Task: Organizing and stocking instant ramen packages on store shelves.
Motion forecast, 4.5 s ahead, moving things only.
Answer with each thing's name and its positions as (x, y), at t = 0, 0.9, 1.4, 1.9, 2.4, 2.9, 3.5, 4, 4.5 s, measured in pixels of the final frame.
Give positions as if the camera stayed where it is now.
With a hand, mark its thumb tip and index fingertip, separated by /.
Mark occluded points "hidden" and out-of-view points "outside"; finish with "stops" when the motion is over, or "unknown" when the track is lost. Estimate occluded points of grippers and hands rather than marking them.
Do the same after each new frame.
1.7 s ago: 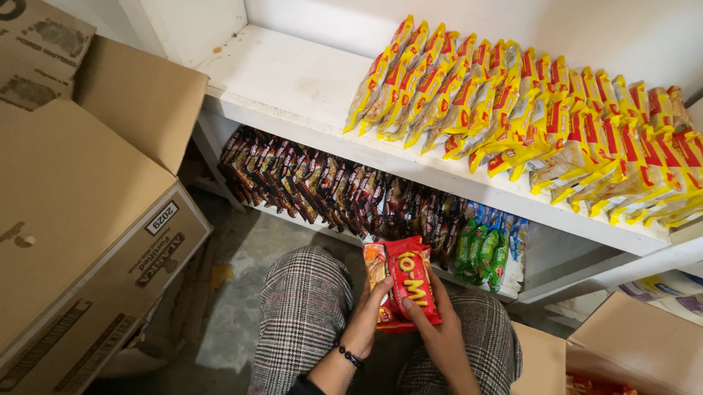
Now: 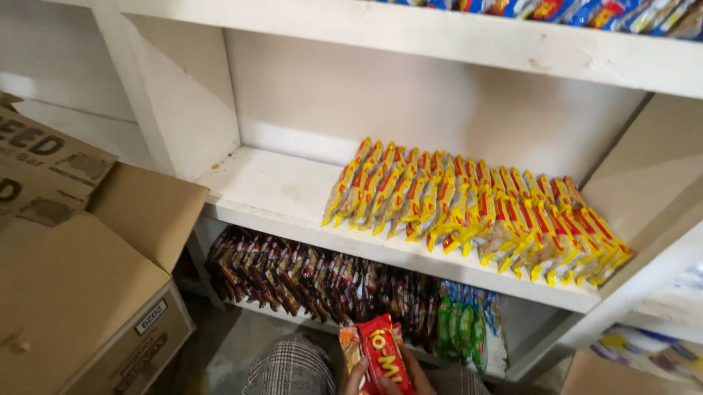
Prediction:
bunch of red Ko-Mi ramen packs: (375, 355) (389, 358) (382, 364) (370, 362) (348, 357) (327, 306) (289, 177) (278, 172) (269, 141)
right hand: (384, 393)/(398, 358) outside/(409, 346) outside/(403, 353) outside/(392, 350) (378, 382)/(366, 342) (352, 337)/(352, 305) (288, 200)/(311, 168) (287, 205)/(300, 180) (280, 172)/(287, 147)

